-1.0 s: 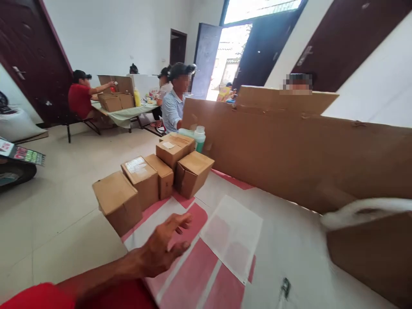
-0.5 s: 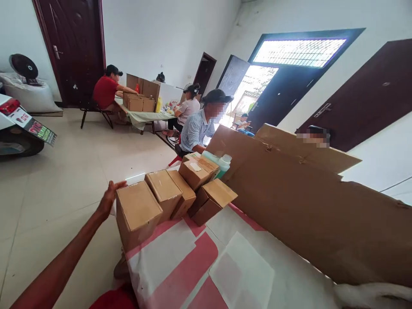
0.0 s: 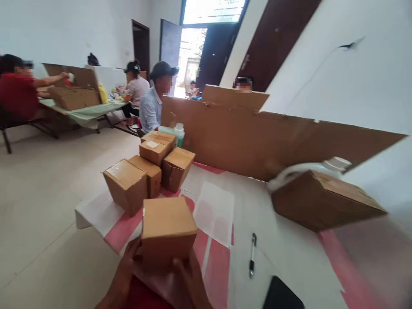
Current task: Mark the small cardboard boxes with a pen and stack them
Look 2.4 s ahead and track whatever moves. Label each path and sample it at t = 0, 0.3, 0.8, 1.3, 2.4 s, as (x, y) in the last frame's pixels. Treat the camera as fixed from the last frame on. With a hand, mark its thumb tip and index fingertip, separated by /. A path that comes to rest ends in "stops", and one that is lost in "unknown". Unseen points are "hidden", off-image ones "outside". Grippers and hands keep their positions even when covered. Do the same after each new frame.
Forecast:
small brown cardboard box with a black mark: (167, 233) (218, 224) (223, 220) (238, 235) (221, 275)
right hand: (175, 254)/(181, 231) (237, 241)/(225, 232) (241, 250)/(227, 235) (239, 268)/(228, 263) (249, 249)/(252, 257)

